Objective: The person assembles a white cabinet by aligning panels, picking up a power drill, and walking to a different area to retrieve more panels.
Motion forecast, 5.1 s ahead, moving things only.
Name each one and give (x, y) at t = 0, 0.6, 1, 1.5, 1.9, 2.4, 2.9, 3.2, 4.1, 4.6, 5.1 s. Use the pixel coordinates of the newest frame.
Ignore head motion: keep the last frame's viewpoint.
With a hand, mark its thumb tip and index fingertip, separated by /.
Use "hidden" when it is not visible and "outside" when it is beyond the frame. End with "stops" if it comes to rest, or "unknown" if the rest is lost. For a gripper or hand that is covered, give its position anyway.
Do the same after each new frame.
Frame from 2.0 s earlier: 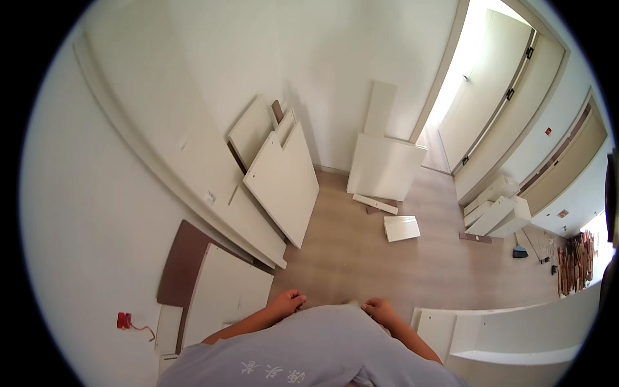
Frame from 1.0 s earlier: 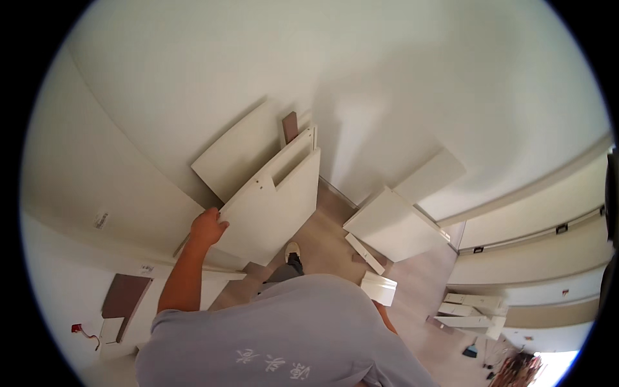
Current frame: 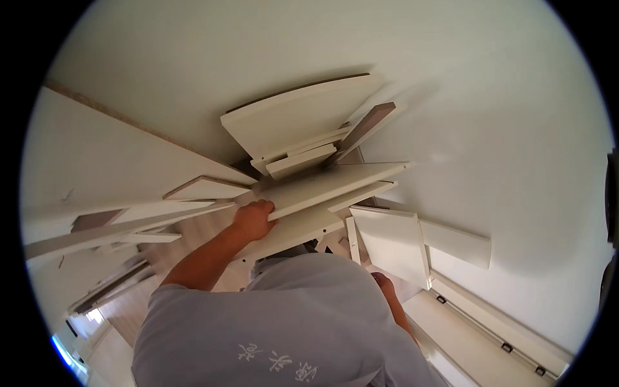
large white panel with groove and corner holes: (327, 186) (325, 214) (331, 225) (328, 221) (322, 180) (315, 173) (321, 182) (326, 189) (315, 174) (310, 168) (310, 168)
left hand: (274, 221)/(270, 210) (285, 264)/(286, 246) (292, 276)/(293, 258) (286, 261)/(285, 245) (266, 191)/(255, 179) (265, 168)/(251, 159) (274, 182)/(256, 172) (277, 195)/(259, 187) (258, 166)/(248, 156) (276, 184)/(273, 170) (296, 239)/(286, 230)
right hand: (368, 280)/(369, 277) (377, 274)/(377, 272) (379, 280)/(379, 278) (382, 280)/(382, 277) (379, 281)/(379, 278) (375, 281)/(375, 279) (375, 282)/(375, 279) (372, 273)/(373, 269) (374, 281)/(374, 276) (373, 281)/(373, 277) (380, 291)/(380, 288)

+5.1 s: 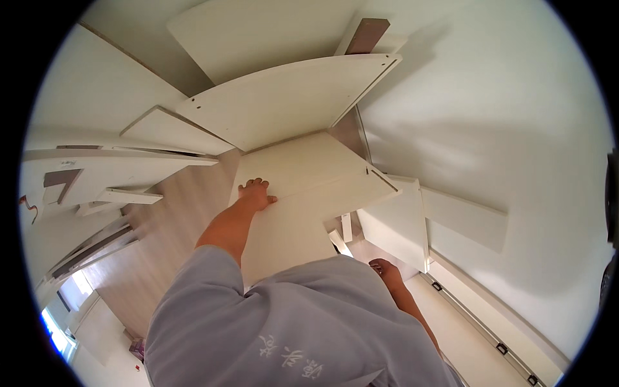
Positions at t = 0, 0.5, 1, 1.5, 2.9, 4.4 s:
large white panel with notched corner: (295, 227) (295, 227) (295, 227) (295, 227) (295, 227) (327, 169)
smaller plain white panel: (302, 166) (298, 139) (287, 129) (293, 141) (284, 131) (331, 129)
left hand: (274, 198)/(265, 187) (254, 158)/(247, 152) (231, 143)/(228, 129) (231, 168)/(229, 158) (220, 155)/(214, 138) (252, 160)/(255, 136)
right hand: (370, 268)/(371, 264) (368, 266)/(368, 262) (366, 270)/(367, 266) (363, 268)/(364, 264) (367, 266)/(368, 261) (342, 264)/(339, 264)

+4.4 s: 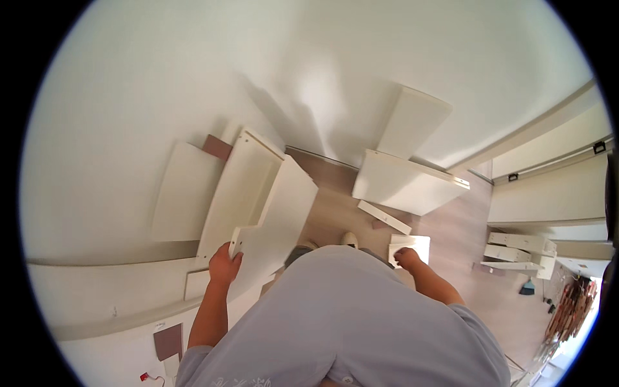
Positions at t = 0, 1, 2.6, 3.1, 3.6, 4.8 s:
large white panel with notched corner: (276, 223) (289, 208) (294, 218) (293, 218) (288, 233) (276, 267)
square white panel: (404, 186) (404, 186) (400, 210) (406, 197) (388, 187) hidden
left hand: (241, 256)/(232, 245) (244, 260)/(237, 252) (262, 275)/(252, 274) (264, 274)/(254, 273) (284, 279)/(275, 276) (272, 305)/(263, 300)
right hand: (394, 256)/(394, 257) (394, 221)/(395, 219) (403, 233)/(400, 217) (409, 209)/(409, 190) (411, 197)/(412, 173) (306, 235)/(292, 228)

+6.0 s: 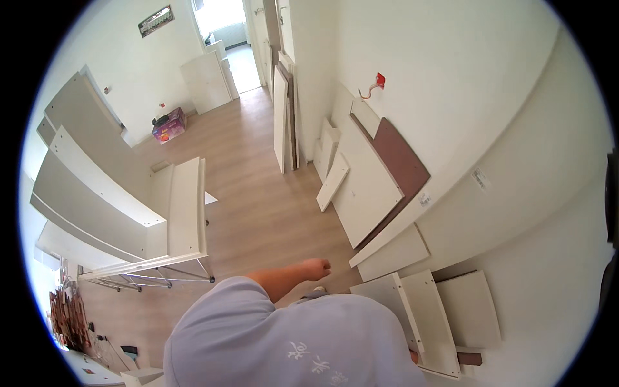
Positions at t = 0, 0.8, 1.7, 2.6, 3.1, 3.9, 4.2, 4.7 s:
large white panel with notched corner: (385, 302) (381, 295) (400, 277) (408, 273) hidden hidden hidden hidden
left hand: (330, 273)/(328, 268) (289, 312)/(282, 310) (305, 307)/(303, 299) (260, 301)/(259, 300) (261, 270)/(261, 269) (239, 173)/(239, 174) (221, 138)/(222, 140) (211, 161)/(210, 166)
right hand: (397, 352)/(403, 353) (412, 317)/(407, 315) (429, 301)/(435, 294) (369, 259)/(376, 251) (345, 224)/(350, 224) (311, 144)/(313, 146) (301, 143)/(304, 146) (272, 116)/(275, 118)

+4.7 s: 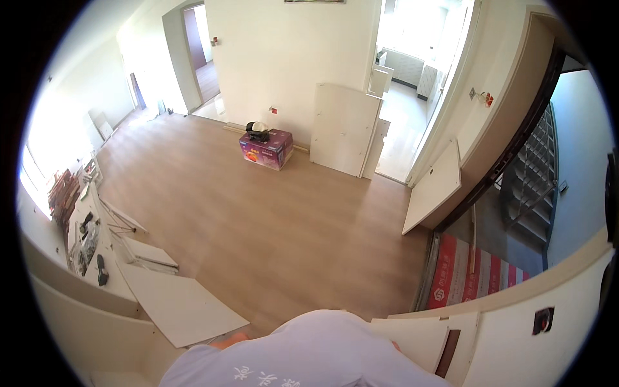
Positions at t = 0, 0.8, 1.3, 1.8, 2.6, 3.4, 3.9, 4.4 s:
white grooved panel with screws: (376, 148) (376, 148) (376, 148) (376, 148) (376, 148) (346, 141) (339, 137) (359, 139)
left hand: (256, 336)/(253, 334) (294, 223)/(291, 224) (314, 185)/(312, 187) (327, 156)/(325, 159) (350, 107)/(350, 99) (346, 119)/(340, 109) stops
right hand: (377, 340)/(379, 337) (393, 272)/(392, 275) (390, 234)/(390, 237) (415, 172)/(414, 174) (401, 159)/(402, 161) (362, 132)/(360, 134) (362, 132)/(361, 133) (384, 131)/(384, 133)

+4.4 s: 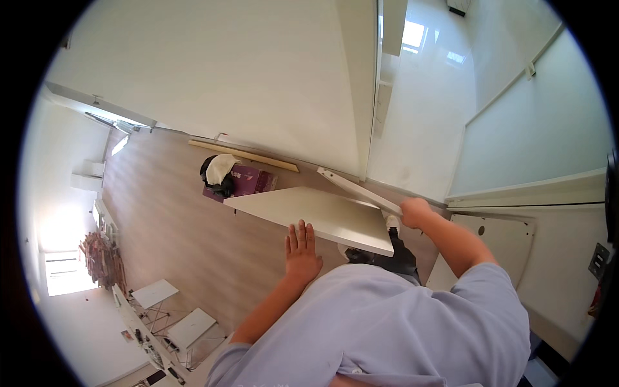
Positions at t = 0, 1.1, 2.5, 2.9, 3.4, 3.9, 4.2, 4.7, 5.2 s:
large white notched panel with fittings: (314, 215) (332, 172) (313, 192) (313, 192) hidden hidden hidden hidden hidden
white grooved panel with screws: (364, 193) (427, 270) (343, 241) (238, 269) (113, 277) (130, 288) (137, 310) (143, 340) (141, 362)
left hand: (318, 258)/(308, 225) (330, 173)/(334, 141) (293, 341)/(293, 338) (269, 337)/(272, 335) (172, 310)/(180, 301) (169, 330)/(176, 322) (176, 349)/(182, 341) (174, 372)/(182, 369) outside/(183, 385)
right hand: (406, 218)/(407, 216) (431, 324)/(437, 320) (343, 269)/(349, 262) (239, 285)/(239, 274) (80, 286)/(74, 262) (93, 247)/(94, 241) (106, 262)/(106, 261) (112, 288)/(112, 287) (104, 319)/(106, 320)

